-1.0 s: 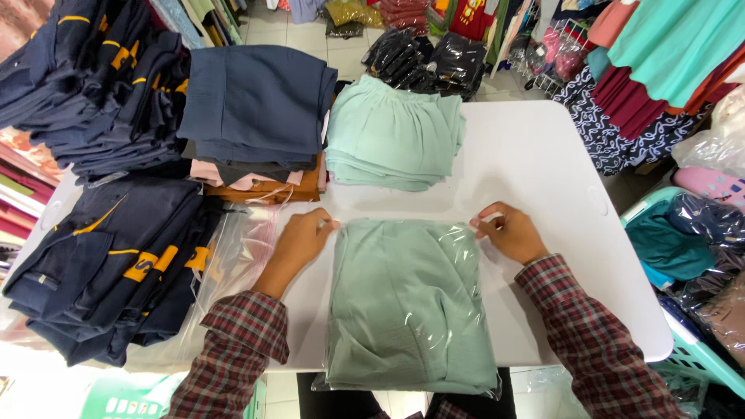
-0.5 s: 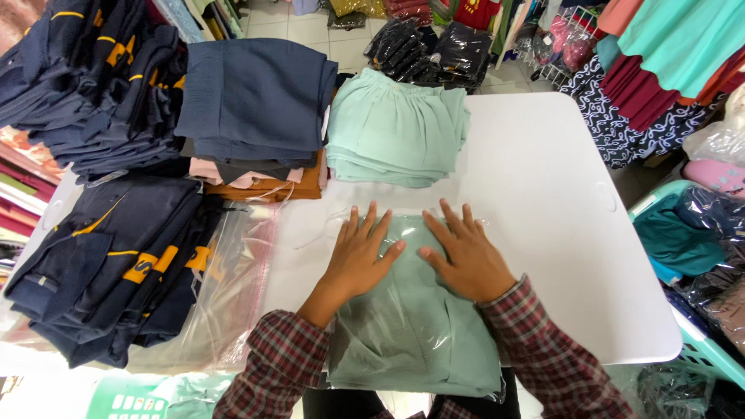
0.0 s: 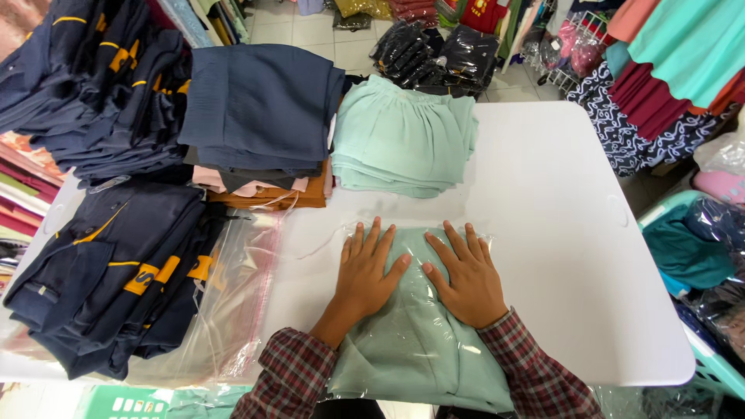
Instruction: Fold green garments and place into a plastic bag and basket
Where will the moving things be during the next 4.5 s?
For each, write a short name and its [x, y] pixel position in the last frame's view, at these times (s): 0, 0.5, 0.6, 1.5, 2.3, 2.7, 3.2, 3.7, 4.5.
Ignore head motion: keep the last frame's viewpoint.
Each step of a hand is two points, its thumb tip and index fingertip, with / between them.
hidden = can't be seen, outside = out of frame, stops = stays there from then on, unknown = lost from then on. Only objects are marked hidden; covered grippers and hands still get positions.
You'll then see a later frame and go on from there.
green garment in clear plastic bag: [417, 317] [418, 320] [419, 317] [414, 308] [415, 307] [407, 255] [390, 303] [385, 307] [385, 306]
left hand: [409, 258]/[394, 230] [398, 268]/[369, 232] [392, 268]/[357, 231] [419, 285]/[401, 246] [378, 291]/[338, 272] [352, 263]/[328, 230] [312, 314]/[331, 292] [394, 318]/[382, 272] [391, 303]/[374, 260]
right hand: [424, 265]/[427, 236] [447, 272]/[453, 235] [460, 274]/[468, 234] [423, 289]/[427, 255] [453, 290]/[484, 270] [447, 261]/[476, 215] [452, 305]/[459, 307] [404, 321]/[392, 283] [410, 305]/[405, 259]

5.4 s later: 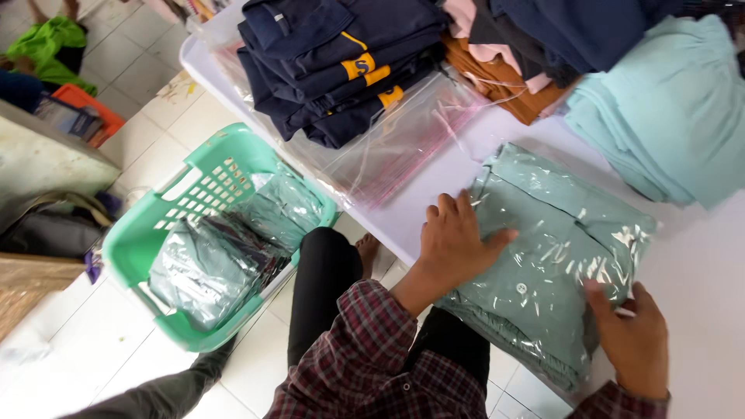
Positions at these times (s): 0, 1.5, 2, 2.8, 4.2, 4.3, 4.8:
green garment in clear plastic bag: [545, 258] [258, 221] [259, 212] [257, 203] stops
empty clear plastic bag: [390, 145] [390, 145] [390, 145] [390, 145] [395, 128] [389, 127] [388, 129]
left hand: [513, 231]/[465, 199] [263, 242]/[242, 239] [294, 240]/[261, 220] [255, 224]/[250, 222] [381, 144]/[381, 139] [385, 137]/[380, 136] [388, 155]/[393, 137]
right hand: [594, 281]/[624, 287] [282, 224]/[278, 197] [298, 234]/[268, 212] [265, 235]/[259, 205] [409, 132]/[410, 134] [412, 130]/[413, 132] [418, 119]/[412, 118]

